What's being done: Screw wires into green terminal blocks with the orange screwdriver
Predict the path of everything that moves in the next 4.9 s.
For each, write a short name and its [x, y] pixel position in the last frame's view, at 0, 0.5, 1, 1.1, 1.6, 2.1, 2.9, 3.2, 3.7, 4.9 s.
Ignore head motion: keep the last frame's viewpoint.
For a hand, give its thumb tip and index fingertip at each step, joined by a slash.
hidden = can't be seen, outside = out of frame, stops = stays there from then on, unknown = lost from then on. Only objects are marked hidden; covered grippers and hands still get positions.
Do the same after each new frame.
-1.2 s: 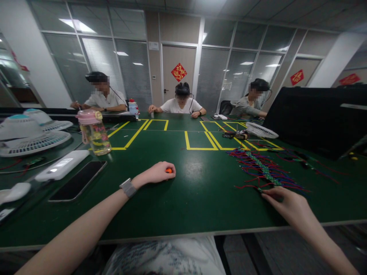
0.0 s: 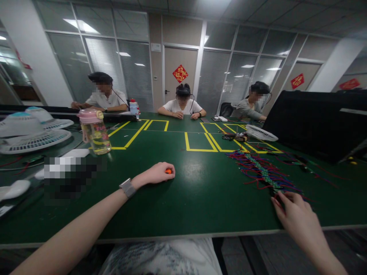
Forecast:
green terminal block with wires: [275, 195] [273, 188] [268, 182] stops
row of green terminal blocks with red and blue wires: [263, 171] [261, 170] [257, 165] stops
right hand: [273, 198]/[274, 195] [266, 195]/[273, 189] [262, 189]/[267, 183] [262, 188]/[266, 182] [275, 190]/[268, 182] [280, 186]/[268, 184] [272, 177]/[271, 177] [261, 169]/[260, 171] [215, 144]/[213, 145] [220, 143]/[229, 146]

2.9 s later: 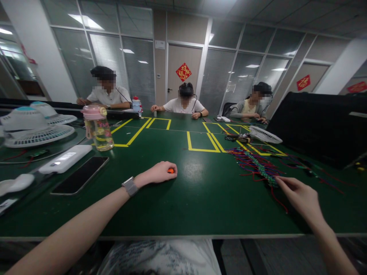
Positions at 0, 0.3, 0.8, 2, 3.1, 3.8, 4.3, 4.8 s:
right hand: [277, 181]/[275, 181] [265, 172]/[264, 174] [218, 144]/[216, 145] [223, 144]/[232, 147] [194, 148]/[197, 145] [197, 150]/[195, 148] [193, 152]/[193, 149] [195, 149]/[194, 145]

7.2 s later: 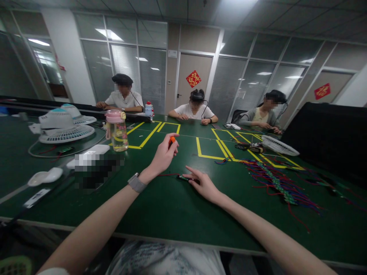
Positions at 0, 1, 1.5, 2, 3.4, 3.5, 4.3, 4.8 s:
orange screwdriver: [173, 145] [178, 157] [180, 158] [188, 161] stops
green terminal block with a red wire: [182, 177] [182, 184] [181, 184] [181, 185] [183, 187] stops
left hand: [177, 143]/[179, 137] [182, 148]/[182, 146] [185, 151]/[185, 148] [194, 151]/[198, 151] [197, 153]/[204, 150] [198, 153]/[203, 151] [195, 152]/[199, 150] [191, 151]/[199, 148]
right hand: [189, 182]/[183, 166] [190, 189]/[182, 174] [190, 189]/[181, 176] [183, 187]/[179, 185] [186, 192]/[179, 182] [186, 192]/[178, 183] [186, 191]/[181, 187] [185, 191]/[180, 185]

